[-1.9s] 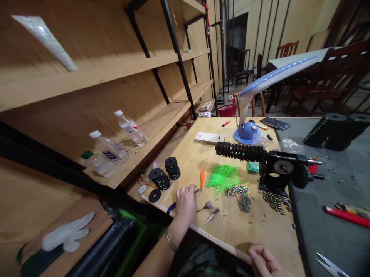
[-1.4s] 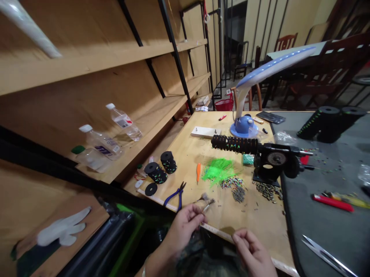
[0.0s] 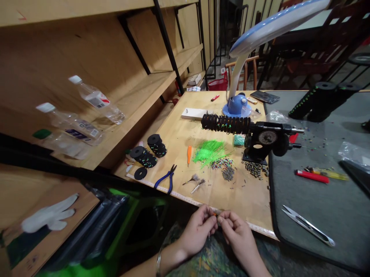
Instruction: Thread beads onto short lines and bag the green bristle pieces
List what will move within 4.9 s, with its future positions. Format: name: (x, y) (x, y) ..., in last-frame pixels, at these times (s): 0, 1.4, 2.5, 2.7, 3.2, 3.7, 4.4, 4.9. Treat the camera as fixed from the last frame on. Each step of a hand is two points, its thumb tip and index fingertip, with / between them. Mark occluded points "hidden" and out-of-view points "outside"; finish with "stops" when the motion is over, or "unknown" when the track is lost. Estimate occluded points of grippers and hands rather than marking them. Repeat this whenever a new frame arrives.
left hand: (220, 214)/(214, 219) (214, 225)/(210, 226) (217, 227)/(212, 228) (218, 223)/(212, 227) (218, 225)/(212, 228) (218, 227)/(213, 229) (224, 232)/(218, 225) (219, 224)/(219, 227)

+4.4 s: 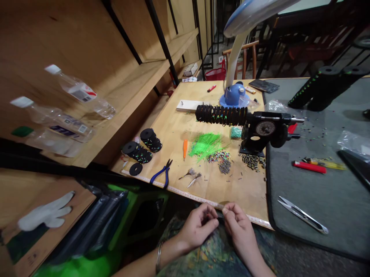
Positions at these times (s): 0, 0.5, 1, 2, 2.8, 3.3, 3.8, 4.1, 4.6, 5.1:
white-stemmed threader bundle with gray beads: (195, 178) (195, 178) (195, 178) (195, 178) (195, 178) (199, 176) (199, 198) (206, 215) (208, 217) (209, 216)
left hand: (221, 224)/(215, 217) (215, 216)/(215, 219) (203, 192)/(207, 194) (212, 211)/(213, 217) (176, 161)/(178, 157) (195, 181)/(200, 178) (201, 192)/(202, 193) (215, 209)/(210, 209) (217, 211)/(212, 214) (215, 207)/(211, 213)
right hand: (224, 207)/(225, 213) (219, 210)/(219, 216) (218, 219)/(223, 227) (216, 216)/(214, 197) (218, 197)/(218, 206) (221, 197)/(221, 206) (222, 199)/(222, 207) (220, 204)/(220, 211) (215, 208)/(215, 213) (216, 206)/(216, 214)

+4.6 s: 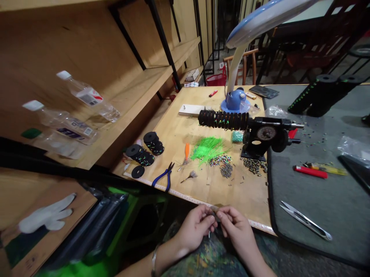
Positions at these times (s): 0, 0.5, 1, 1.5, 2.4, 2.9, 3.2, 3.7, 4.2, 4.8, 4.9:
white-stemmed threader bundle with gray beads: (210, 222) (211, 220) (211, 221) (209, 218) (208, 214) hidden hidden hidden hidden (211, 221) (211, 221)
left hand: (219, 215)/(214, 219) (217, 211)/(213, 218) (218, 210)/(214, 217) (215, 208)/(211, 215) (209, 214)/(210, 216) (206, 215)/(210, 217) (207, 217)/(211, 218) (208, 217)/(212, 220) (211, 219)/(214, 222) (225, 237)/(216, 220) (225, 236)/(216, 217)
right hand: (217, 212)/(216, 217) (218, 210)/(218, 219) (220, 210)/(219, 219) (218, 215)/(218, 224) (215, 218)/(218, 229) (215, 216)/(218, 226) (215, 215)/(217, 223) (217, 217)/(214, 220) (221, 209)/(221, 216) stops

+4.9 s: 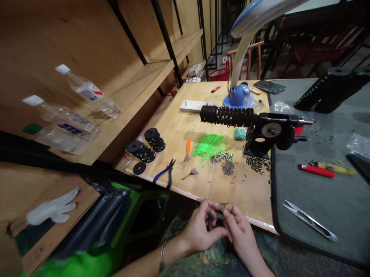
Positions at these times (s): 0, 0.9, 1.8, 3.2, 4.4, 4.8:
left hand: (226, 234)/(217, 215) (217, 215)/(217, 215) (209, 206)/(209, 211) (214, 208)/(214, 213) (221, 210)/(212, 212) (220, 213)/(213, 215)
right hand: (225, 208)/(224, 215) (221, 211)/(218, 214) (217, 215)/(214, 220) (220, 214)/(218, 200) (219, 208)/(219, 212) (217, 209)/(217, 213)

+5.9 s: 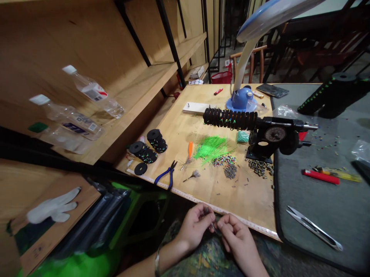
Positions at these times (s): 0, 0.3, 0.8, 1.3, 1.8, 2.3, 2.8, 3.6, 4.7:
white-stemmed threader bundle with gray beads: (210, 220) (210, 222) (209, 222) (207, 221) (206, 222) (206, 222) (206, 217) (207, 209) hidden
left hand: (219, 214)/(212, 218) (217, 214)/(211, 219) (217, 217)/(211, 219) (219, 223)/(214, 223) (218, 228)/(215, 224) (220, 224)/(218, 230) (210, 207)/(211, 212) (222, 215)/(218, 217) (215, 185)/(219, 186)
right hand: (220, 220)/(219, 230) (218, 221)/(219, 230) (217, 223)/(217, 232) (218, 220)/(216, 225) (223, 216)/(222, 222) (218, 219)/(216, 221) (221, 229)/(224, 235) (220, 221)/(221, 230) (244, 207)/(239, 210)

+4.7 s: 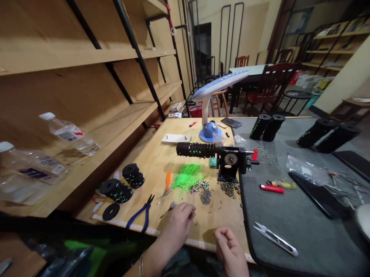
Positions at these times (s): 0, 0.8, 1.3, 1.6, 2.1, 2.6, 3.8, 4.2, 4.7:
white-stemmed threader bundle with gray beads: hidden hidden (203, 205) (184, 250) (180, 260) (180, 262) (181, 262) (181, 260) (177, 261)
left hand: (191, 214)/(196, 214) (227, 195)/(228, 200) (212, 207)/(212, 207) (195, 236)/(192, 236) (188, 237)/(188, 238) (188, 235)/(187, 237) (186, 237)/(189, 238) (189, 236)/(189, 240) (186, 240)/(185, 242)
right hand: (218, 231)/(217, 238) (222, 234)/(218, 240) (220, 232)/(217, 239) (201, 243)/(200, 256) (187, 249)/(195, 262) (186, 251)/(194, 260) (187, 251)/(194, 258) (189, 243)/(191, 257) (186, 240)/(188, 251)

